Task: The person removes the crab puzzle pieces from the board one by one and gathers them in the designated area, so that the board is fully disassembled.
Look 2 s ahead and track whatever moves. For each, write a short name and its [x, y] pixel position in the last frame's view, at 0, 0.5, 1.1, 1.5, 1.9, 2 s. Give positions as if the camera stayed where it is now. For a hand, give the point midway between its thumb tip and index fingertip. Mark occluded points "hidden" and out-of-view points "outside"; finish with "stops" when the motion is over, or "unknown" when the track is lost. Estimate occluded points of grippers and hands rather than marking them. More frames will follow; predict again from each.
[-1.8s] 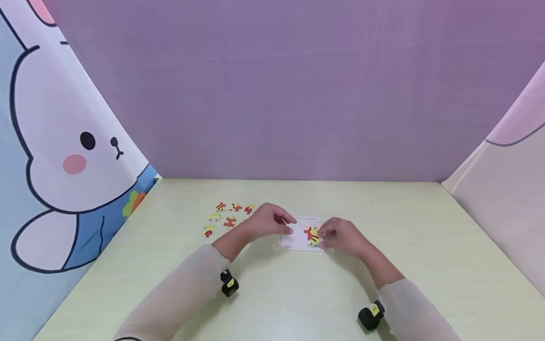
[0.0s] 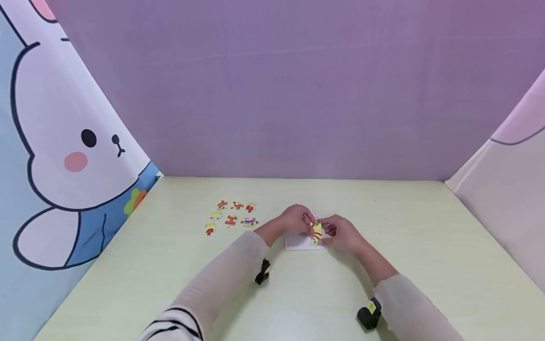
yellow and orange puzzle piece: [316, 228] [316, 228] [315, 228] [305, 225] [299, 226] hidden
left hand: [312, 230] [312, 227] [311, 227] [302, 224] [295, 224] unknown

